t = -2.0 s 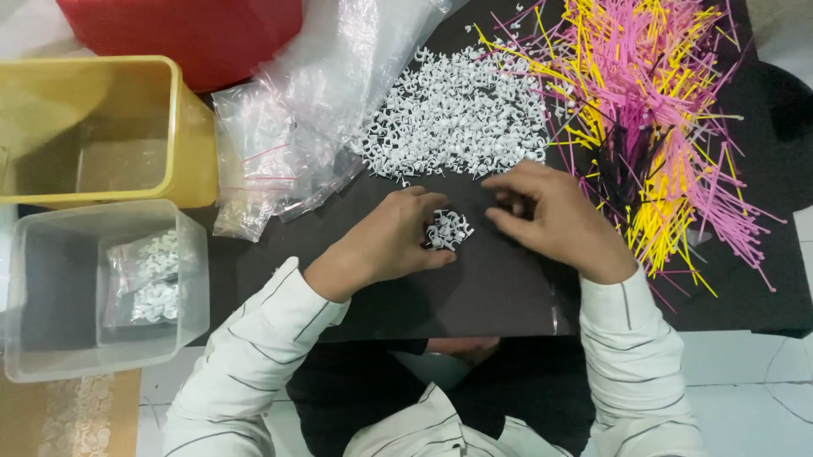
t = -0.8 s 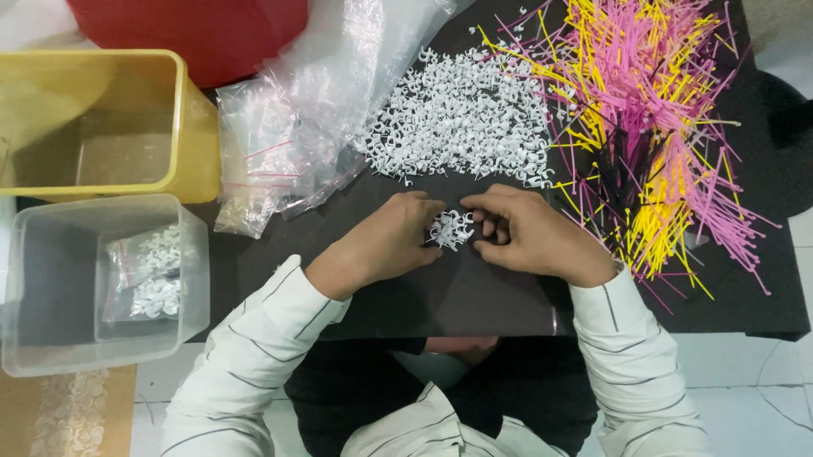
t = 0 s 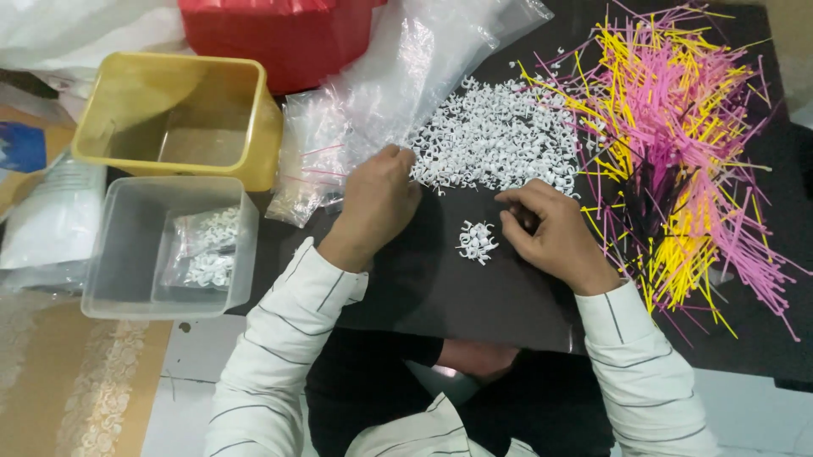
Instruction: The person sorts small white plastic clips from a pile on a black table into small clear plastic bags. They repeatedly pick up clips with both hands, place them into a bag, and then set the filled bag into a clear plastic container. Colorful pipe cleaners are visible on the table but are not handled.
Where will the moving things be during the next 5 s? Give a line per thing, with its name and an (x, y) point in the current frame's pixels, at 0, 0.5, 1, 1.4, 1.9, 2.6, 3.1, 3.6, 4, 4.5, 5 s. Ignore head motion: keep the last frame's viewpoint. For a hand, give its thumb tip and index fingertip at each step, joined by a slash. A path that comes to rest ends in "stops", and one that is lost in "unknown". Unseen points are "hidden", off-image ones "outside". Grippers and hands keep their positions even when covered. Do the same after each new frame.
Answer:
small clear zip bag: hidden hidden (405, 149) (483, 141) (490, 156) (481, 164) (480, 165) (474, 164) stops
left hand: (407, 188)/(407, 173) (377, 181)/(377, 182) (406, 148)/(403, 158) (489, 142)/(477, 154) (485, 178)/(506, 115) (494, 183)/(498, 133) (489, 185)/(493, 138) (479, 180)/(485, 137) (489, 176)/(486, 131) (485, 178)/(489, 144) (491, 182)/(493, 150)
right hand: (503, 214)/(497, 198) (506, 211)/(500, 201) (499, 198)/(495, 190) (491, 127)/(481, 132) (502, 150)/(496, 145) (497, 155)/(496, 135) (497, 166)/(499, 137) (478, 174)/(484, 162) (491, 154)/(480, 148) (481, 172)/(476, 154) (498, 174)/(495, 151)

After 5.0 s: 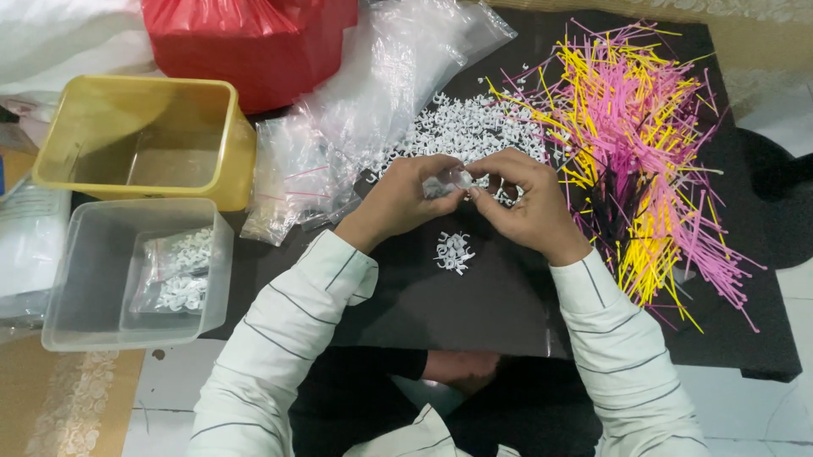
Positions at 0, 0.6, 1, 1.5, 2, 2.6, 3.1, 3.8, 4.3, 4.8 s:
small clear zip bag: (445, 184) (438, 199) (438, 204) (442, 207) (446, 214) (451, 214) (446, 205) (444, 207) (459, 218) (456, 217)
small bunch of white plastic clips: (452, 251) (450, 256) (445, 261) (445, 260) (446, 263) (446, 263) (439, 262) (455, 267) stops
left hand: (464, 196)/(464, 166) (451, 212)/(452, 182) (448, 220)/(453, 185) (448, 222)/(456, 188) (451, 229)/(462, 194) (460, 231)/(470, 195) (450, 220)/(460, 188) (451, 220)/(460, 189) (464, 237)/(473, 202) (464, 235)/(470, 198)
right hand: (470, 189)/(465, 167) (466, 278)/(440, 244) (458, 267)/(448, 258) (461, 266)/(455, 258) (486, 241)/(485, 229) (480, 212)/(474, 200) (432, 289)/(441, 255) (462, 253)/(454, 245) (478, 207)/(474, 193) (477, 209)/(460, 196)

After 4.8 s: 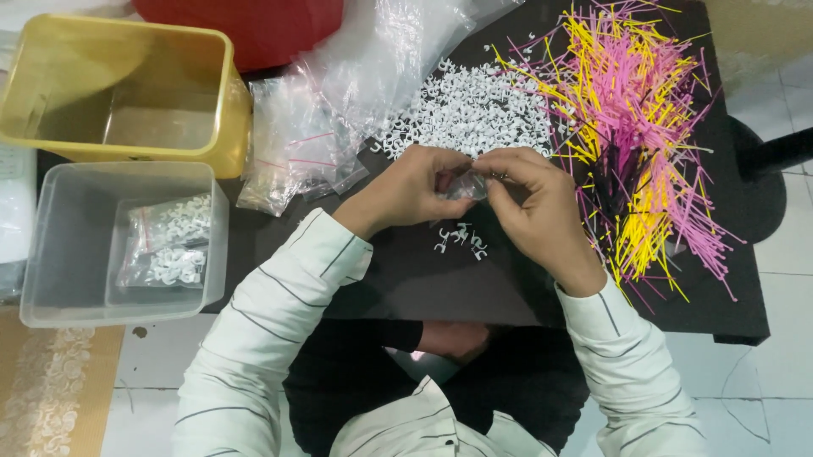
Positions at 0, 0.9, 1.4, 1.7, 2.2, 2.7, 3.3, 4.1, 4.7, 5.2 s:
small bunch of white plastic clips: (461, 240) (461, 240) (458, 238) (460, 235) (464, 230) (467, 229) (487, 247) (480, 244) (476, 241) (484, 249)
right hand: (490, 179)/(474, 165) (477, 230)/(466, 218) (450, 248)/(453, 219) (442, 236)/(444, 229) (478, 252)/(456, 241) (475, 239)/(465, 238) (492, 200)/(487, 183) (477, 251)/(461, 238) (482, 238)/(478, 230) (495, 204)/(493, 188)

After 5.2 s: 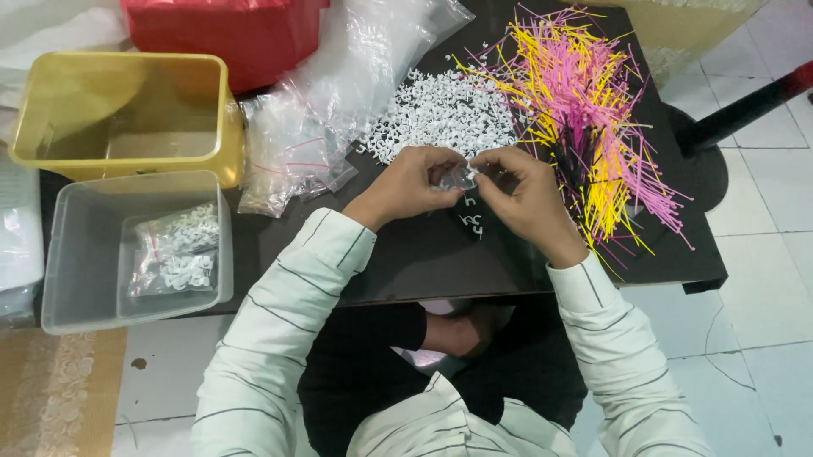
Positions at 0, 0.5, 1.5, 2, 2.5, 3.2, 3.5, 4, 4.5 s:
small clear zip bag: (455, 179) (453, 180) (454, 181) (452, 181) (450, 179) (452, 179) (454, 180) (446, 180) (441, 191)
small bunch of white plastic clips: (471, 222) (476, 230) (488, 171) hidden hidden hidden hidden hidden (441, 201)
left hand: (461, 192)/(463, 162) (457, 191)/(459, 162) (460, 195)/(463, 166) (458, 194)/(460, 165) (456, 194)/(456, 164) (457, 194)/(458, 165) (459, 196)/(461, 165) (455, 196)/(457, 159) (432, 167)/(422, 173)
right hand: (476, 178)/(472, 164) (485, 241)/(452, 211) (489, 174)/(486, 160) (491, 176)/(486, 162) (485, 214)/(474, 199) (487, 194)/(480, 175) (471, 163)/(467, 146) (459, 192)/(456, 187) (460, 175)/(458, 169)

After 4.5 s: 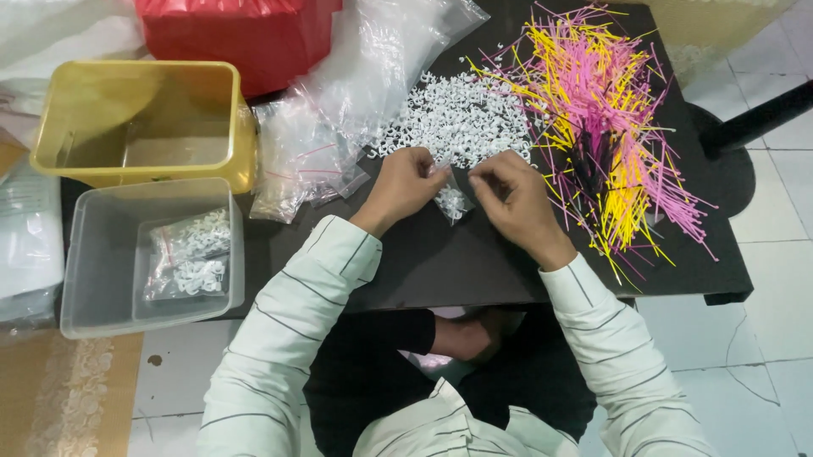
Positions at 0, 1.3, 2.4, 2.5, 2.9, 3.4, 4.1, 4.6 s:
small clear zip bag: (452, 196) (187, 251) (202, 264) stops
small bunch of white plastic clips: (452, 206) (193, 245) (212, 266) stops
small bunch of white plastic clips: hidden hidden hidden hidden (451, 169) (450, 184) stops
left hand: (444, 171)/(433, 176) (146, 248)/(128, 212) (411, 165)/(414, 166) (413, 163)/(416, 161) (435, 180)/(439, 175) (445, 188)/(448, 179) (441, 196)/(443, 185) (426, 163)/(427, 148)
right hand: (472, 180)/(470, 174) (209, 255)/(202, 227) (450, 173)/(443, 169) (457, 168)/(450, 162) (465, 168)/(461, 163) (462, 179)/(458, 175) stops

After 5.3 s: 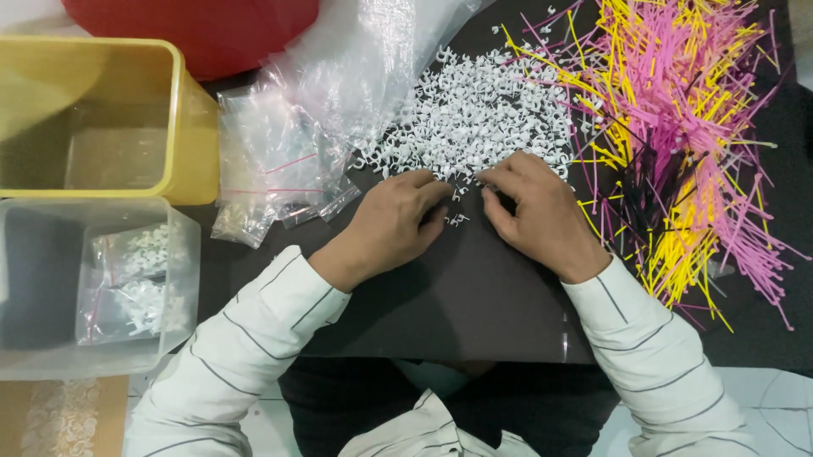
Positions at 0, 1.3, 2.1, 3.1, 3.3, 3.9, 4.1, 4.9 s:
left hand: (439, 212)/(446, 192) (429, 198)/(444, 180) (422, 200)/(438, 171) (430, 215)/(431, 204) (428, 213)/(435, 200) (425, 207)/(439, 174) (427, 208)/(444, 180) (433, 218)/(452, 195)
right hand: (486, 191)/(479, 180) (470, 201)/(458, 187) (462, 212)/(450, 199) (479, 213)/(454, 191) (479, 216)/(453, 196) (483, 205)/(475, 191) (496, 192)/(488, 180) (496, 188)/(489, 175)

